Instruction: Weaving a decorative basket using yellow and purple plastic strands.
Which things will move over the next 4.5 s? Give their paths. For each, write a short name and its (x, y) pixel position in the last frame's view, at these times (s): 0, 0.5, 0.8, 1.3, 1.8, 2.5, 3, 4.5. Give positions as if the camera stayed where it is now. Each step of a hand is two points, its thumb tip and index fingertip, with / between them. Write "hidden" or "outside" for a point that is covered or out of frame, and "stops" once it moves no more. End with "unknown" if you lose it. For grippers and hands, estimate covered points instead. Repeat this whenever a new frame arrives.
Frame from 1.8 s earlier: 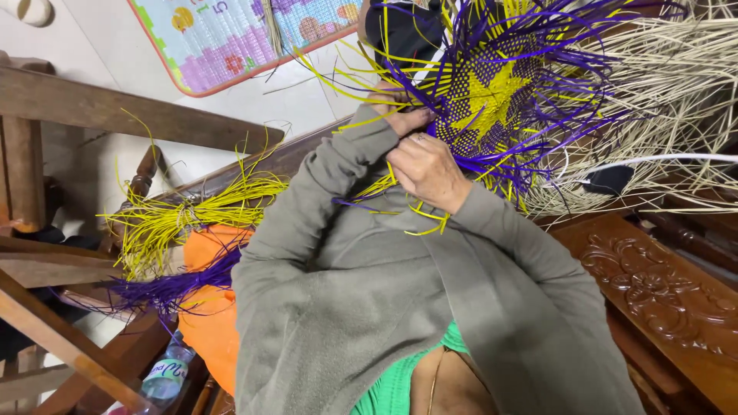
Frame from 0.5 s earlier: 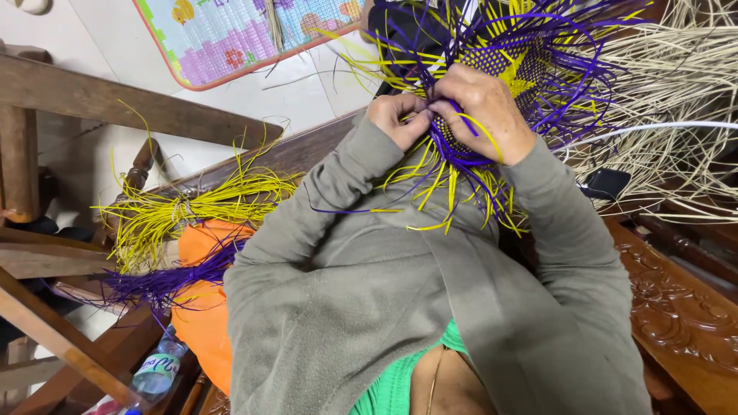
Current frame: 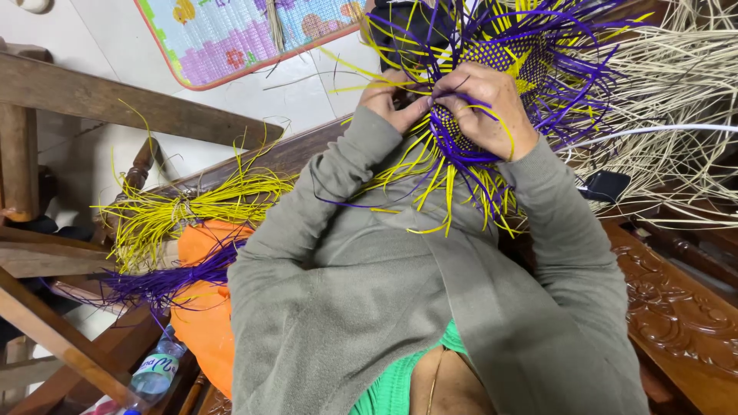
purple and yellow woven basket: (510, 78) (508, 77) (508, 78) (510, 79) (508, 79) (512, 78) (505, 83) (499, 102)
left hand: (428, 102)/(416, 81) (434, 110)/(431, 106) (430, 103)/(426, 97) (430, 107)/(430, 99) (436, 104)/(435, 99) (436, 104)/(435, 98) (432, 99)/(432, 89) (445, 112)/(438, 103)
right hand: (443, 100)/(439, 93) (443, 107)/(442, 99) (444, 99)/(446, 91) (441, 102)/(444, 92) (454, 118)/(452, 108) (452, 93)/(446, 69) (454, 125)/(461, 115) (402, 232)/(407, 200)

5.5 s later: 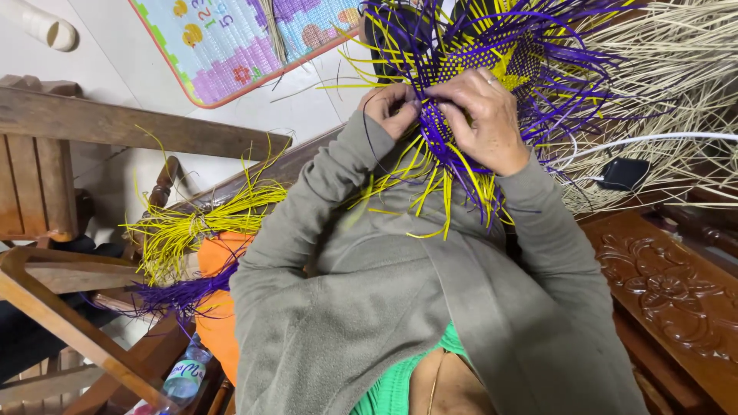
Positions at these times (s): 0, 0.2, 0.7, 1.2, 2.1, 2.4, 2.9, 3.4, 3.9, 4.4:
left hand: (417, 107)/(406, 110) (426, 103)/(409, 115) (420, 97)/(407, 110) (416, 108)/(418, 111) (414, 101)/(421, 109) (418, 113)/(420, 108) (425, 111)/(423, 111) (427, 106)/(424, 99) (429, 105)/(428, 100) (433, 108)/(431, 103)
right hand: (443, 106)/(436, 92) (443, 107)/(437, 87) (448, 108)/(443, 90) (438, 122)/(434, 103) (432, 113)/(434, 102) (428, 109)/(433, 96) (441, 111)/(437, 99) (437, 102)/(437, 82) (446, 105)/(441, 97) (444, 102)/(447, 86)

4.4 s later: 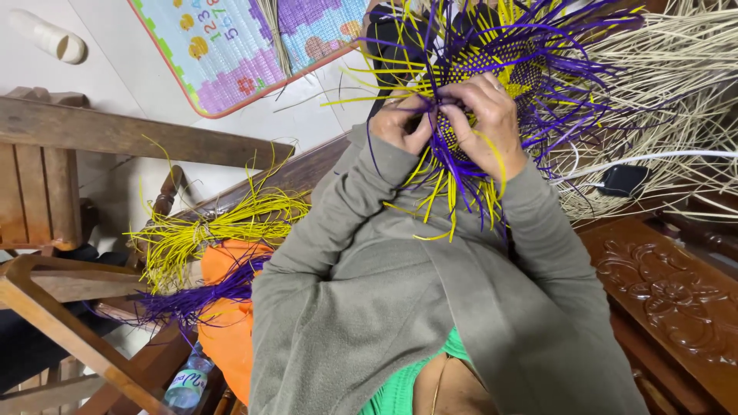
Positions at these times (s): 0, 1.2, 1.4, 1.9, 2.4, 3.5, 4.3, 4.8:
purple and yellow woven basket: (503, 81) (486, 97) (485, 99) (497, 86) (495, 85) (484, 102) (493, 80) (491, 83)
left hand: (434, 114)/(432, 109) (429, 109)/(427, 104) (433, 118)/(430, 110) (431, 121)/(422, 108) (433, 120)/(431, 108) (419, 115)/(412, 112) (415, 107)/(418, 112) (422, 116)/(422, 117)
right hand: (445, 108)/(447, 93) (448, 203)/(457, 190) (446, 194)/(455, 194) (446, 123)/(448, 112) (447, 117)/(450, 103) (385, 164)/(386, 160) (445, 113)/(443, 99) (452, 139)/(442, 109)

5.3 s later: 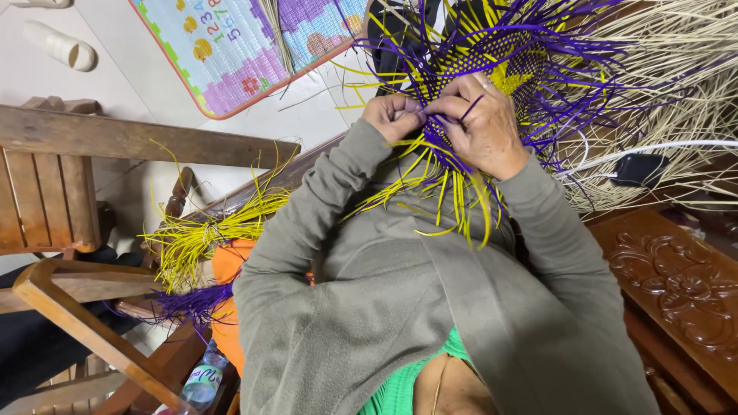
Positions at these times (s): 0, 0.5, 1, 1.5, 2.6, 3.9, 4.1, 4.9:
left hand: (421, 117)/(421, 119) (421, 119)/(420, 120) (416, 112)/(419, 107) (417, 109)/(421, 112) (422, 113)/(413, 100) (428, 112)/(418, 112) (424, 116)/(418, 109) (430, 118)/(422, 107)
right hand: (440, 119)/(432, 110) (435, 117)/(436, 100) (433, 107)/(433, 98) (438, 111)/(438, 104) (431, 106)/(431, 99) (439, 113)/(443, 104) (438, 110)/(444, 99) (450, 160)/(437, 155)

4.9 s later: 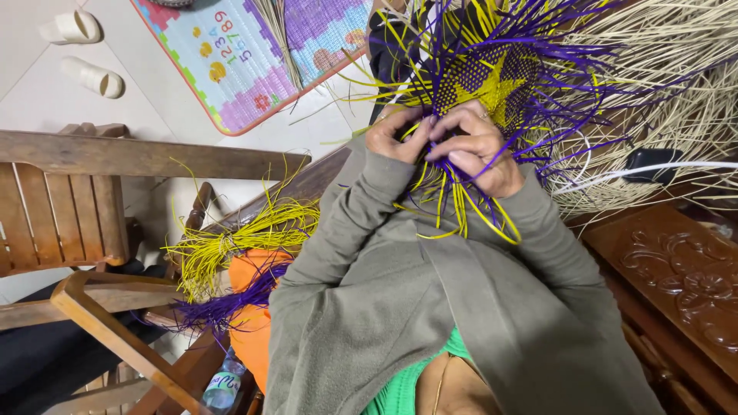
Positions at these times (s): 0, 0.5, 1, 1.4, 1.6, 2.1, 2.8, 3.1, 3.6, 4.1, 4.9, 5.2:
left hand: (429, 121)/(421, 110) (431, 122)/(431, 110) (433, 125)/(433, 113) (430, 115)/(423, 113) (422, 109)/(421, 121) (423, 116)/(420, 102) (400, 126)/(410, 124) (414, 122)/(413, 129) (413, 126)/(414, 123) (419, 120)/(416, 120) (421, 116)/(419, 120) (423, 114)/(415, 117)
right hand: (449, 160)/(436, 156) (437, 143)/(446, 123) (443, 124)/(437, 104) (446, 125)/(451, 120) (422, 152)/(418, 141) (443, 140)/(440, 134) (441, 127)/(442, 114) (435, 132)/(430, 118) (427, 121)/(430, 104) (430, 112)/(421, 103) (434, 110)/(429, 100) (433, 107)/(434, 98)

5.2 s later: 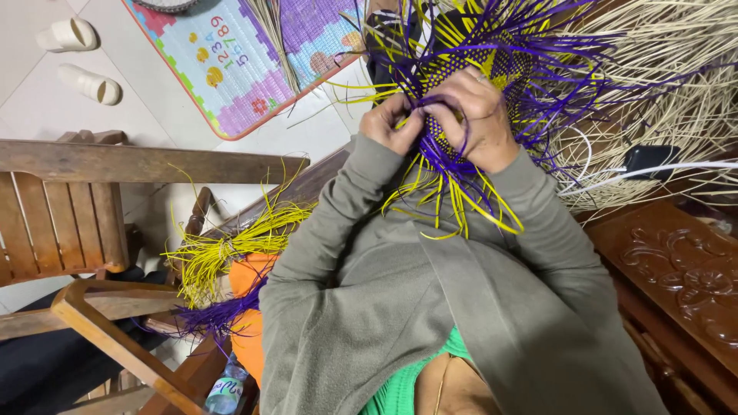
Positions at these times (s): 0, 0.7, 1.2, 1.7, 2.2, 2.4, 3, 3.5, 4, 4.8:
purple and yellow woven basket: (482, 76) (483, 79) (481, 79) (480, 102) (480, 102) (477, 90) (479, 78) (478, 76) (470, 76) (470, 73)
left hand: (421, 115)/(413, 117) (422, 113)/(416, 111) (421, 118)/(419, 105) (413, 113)/(410, 126) (415, 119)/(411, 121) (406, 120)/(408, 109) (414, 118)/(409, 115) (419, 120)/(414, 124) (410, 114)/(411, 109) (413, 120)/(410, 106)
right hand: (430, 107)/(432, 99) (445, 122)/(443, 109) (438, 114)/(434, 99) (410, 160)/(401, 146) (403, 180)/(393, 165) (451, 118)/(445, 105) (420, 113)/(428, 99) (431, 116)/(426, 106) (421, 109)/(427, 102) (420, 106)/(420, 96)

